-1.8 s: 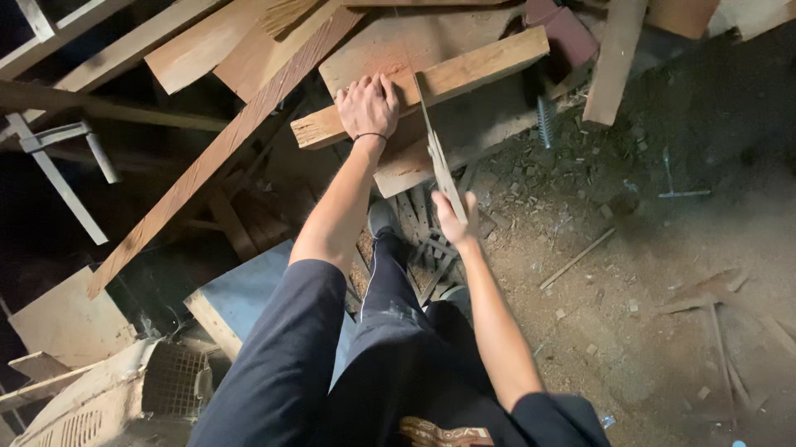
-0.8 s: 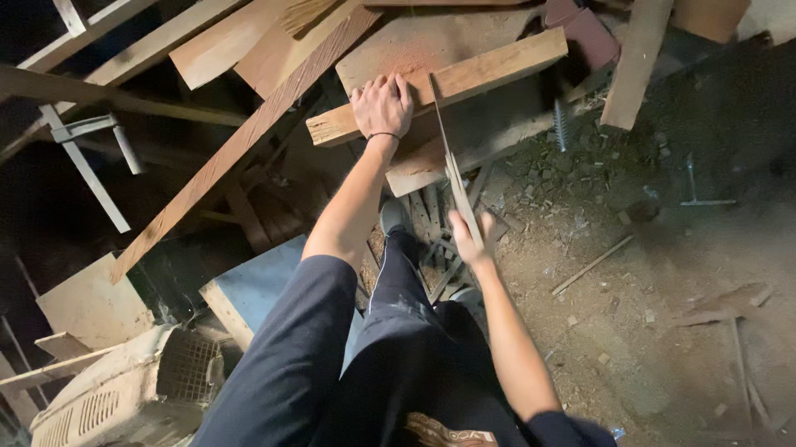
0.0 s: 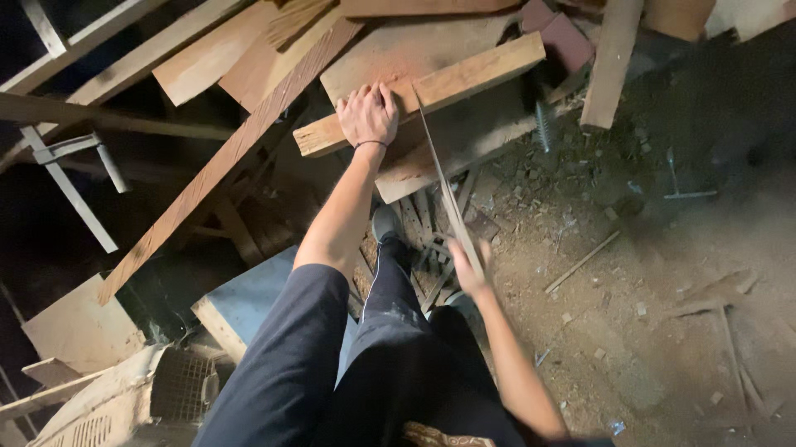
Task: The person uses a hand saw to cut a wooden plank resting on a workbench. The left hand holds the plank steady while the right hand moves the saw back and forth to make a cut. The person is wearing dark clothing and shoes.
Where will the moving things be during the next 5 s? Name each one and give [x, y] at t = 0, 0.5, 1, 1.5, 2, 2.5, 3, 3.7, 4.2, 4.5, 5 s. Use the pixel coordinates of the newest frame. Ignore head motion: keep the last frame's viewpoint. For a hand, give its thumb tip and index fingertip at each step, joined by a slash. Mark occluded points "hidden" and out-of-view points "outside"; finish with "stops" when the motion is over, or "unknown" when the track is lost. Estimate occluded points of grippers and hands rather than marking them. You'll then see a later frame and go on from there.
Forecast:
hand saw with pale wooden handle: [445, 190] [445, 173] [441, 162] [441, 158] [440, 160] [444, 164] [457, 190] [446, 147] [454, 156] [476, 198] [474, 183]
left hand: [383, 86]/[382, 91] [386, 86]/[384, 96] [386, 86]/[385, 94] [387, 85]/[384, 89] [389, 87]/[386, 92] [389, 88]/[387, 93] [394, 93]/[391, 96] [400, 91]/[399, 102] [400, 77]/[398, 86] [405, 74]/[402, 85] [409, 71]/[407, 82]
right hand: [454, 245]/[454, 238] [448, 225]/[450, 231] [443, 209]/[446, 220] [442, 206]/[444, 211] [444, 205]/[445, 220] [447, 206]/[451, 221] [465, 239]/[469, 249] [448, 183]/[452, 195] [452, 198]/[454, 210] [481, 251]/[482, 255] [478, 235]/[486, 236]

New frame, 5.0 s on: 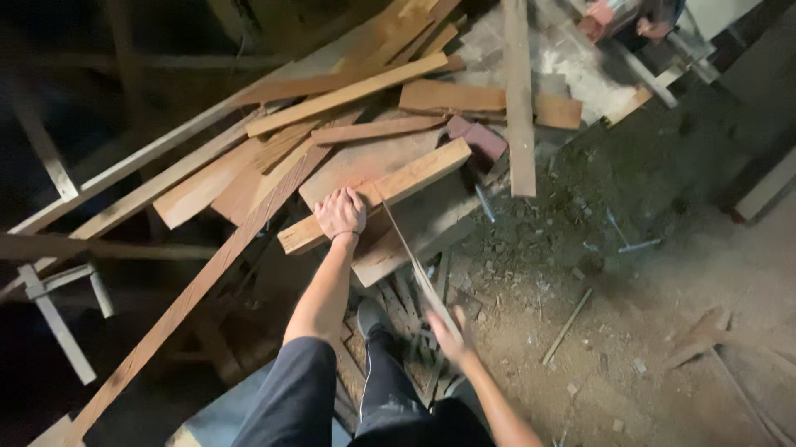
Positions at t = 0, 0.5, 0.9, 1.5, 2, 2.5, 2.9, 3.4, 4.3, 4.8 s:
hand saw with pale wooden handle: [419, 272] [405, 255] [398, 256] [398, 250] [396, 246] [399, 251] [411, 283] [419, 301] [412, 284] [406, 267]
right hand: [432, 318]/[440, 319] [412, 293]/[417, 303] [406, 291]/[413, 299] [405, 288]/[409, 302] [400, 277]/[405, 290] [406, 286]/[408, 292] [426, 329]/[432, 334] [436, 352]/[440, 363] [426, 334]/[429, 342] [417, 310]/[418, 318]

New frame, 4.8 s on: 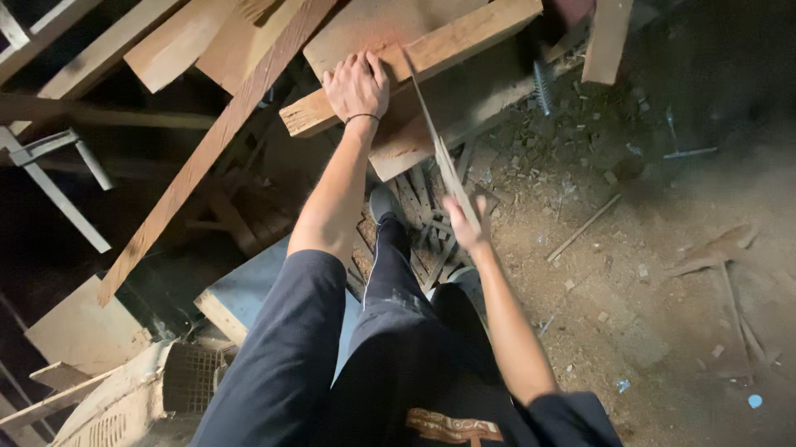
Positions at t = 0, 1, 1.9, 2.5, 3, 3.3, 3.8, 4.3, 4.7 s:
hand saw with pale wooden handle: [442, 151] [431, 134] [458, 200] [451, 184] [457, 192] [430, 128] [428, 128] [428, 136] [449, 179]
right hand: [448, 203]/[448, 210] [434, 179]/[438, 192] [466, 253]/[467, 254] [463, 240]/[465, 249] [465, 247]/[466, 239] [432, 168]/[438, 185] [432, 170]/[436, 187] [433, 182]/[439, 197] [457, 235]/[460, 238]

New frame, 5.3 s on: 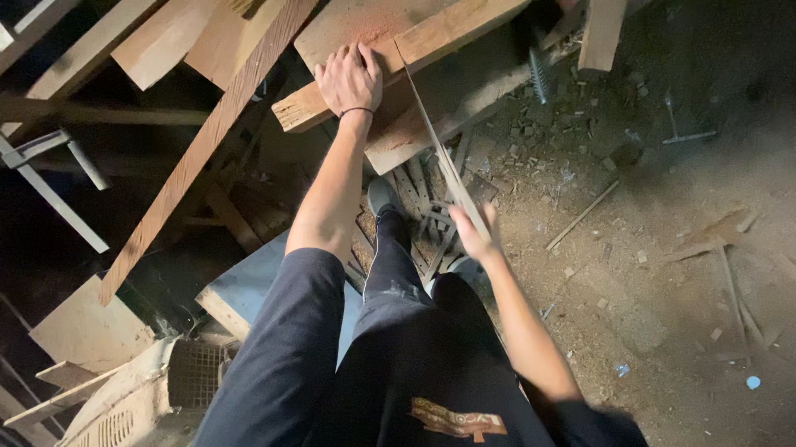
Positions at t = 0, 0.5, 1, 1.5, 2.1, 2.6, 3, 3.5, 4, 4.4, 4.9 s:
hand saw with pale wooden handle: [443, 156] [450, 178] [449, 188] [443, 170] [445, 180] [448, 182] [432, 135] [434, 128] [431, 126] [454, 188] [457, 192]
right hand: [452, 208]/[453, 219] [458, 230]/[461, 239] [458, 242]/[460, 253] [451, 228]/[455, 241] [454, 237]/[458, 244] [456, 240]/[461, 244] [437, 182]/[440, 197] [436, 172]/[438, 189] [437, 178]/[439, 192] [461, 240]/[463, 244] [463, 250]/[465, 255]

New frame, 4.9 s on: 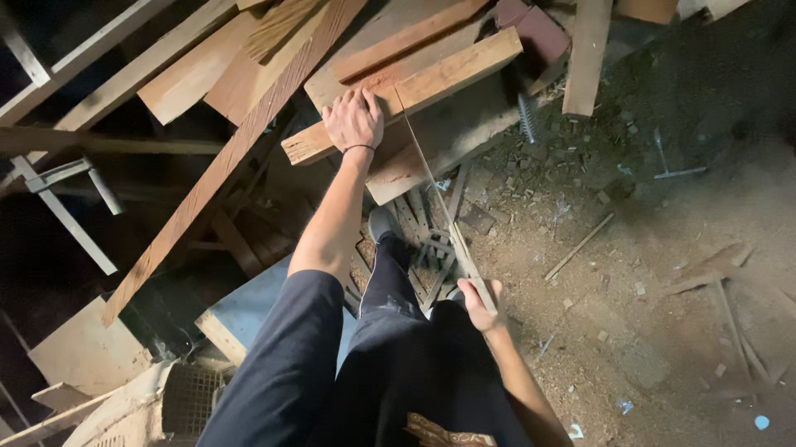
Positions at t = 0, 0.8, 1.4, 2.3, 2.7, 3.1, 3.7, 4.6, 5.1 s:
hand saw with pale wooden handle: [451, 223] [430, 170] [437, 188] [431, 182] [452, 227] [438, 201] [437, 195] [430, 168] [434, 190]
right hand: [458, 280]/[460, 284] [436, 216]/[439, 231] [445, 241]/[450, 253] [440, 232]/[442, 241] [459, 279]/[464, 281] [446, 245]/[449, 259] [446, 246]/[448, 252] [438, 214]/[442, 225] [444, 237]/[447, 251]

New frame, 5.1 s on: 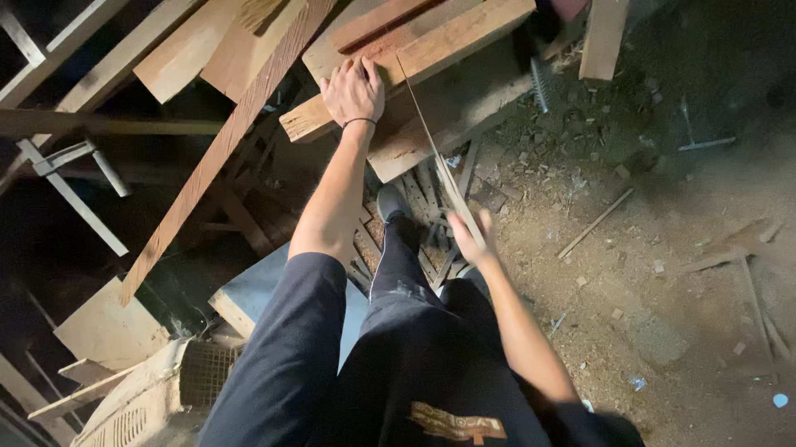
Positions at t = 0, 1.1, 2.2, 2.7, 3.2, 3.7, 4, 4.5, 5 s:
hand saw with pale wooden handle: [442, 165] [453, 185] [461, 196] [463, 201] [457, 187] [451, 171] [443, 146] [446, 165] [454, 178]
right hand: [451, 215]/[454, 228] [464, 238]/[469, 239] [471, 246]/[471, 254] [471, 256]/[473, 260] [468, 239]/[468, 246] [460, 222]/[461, 228] [455, 191]/[457, 204] [457, 214]/[460, 229] [464, 225]/[469, 239]

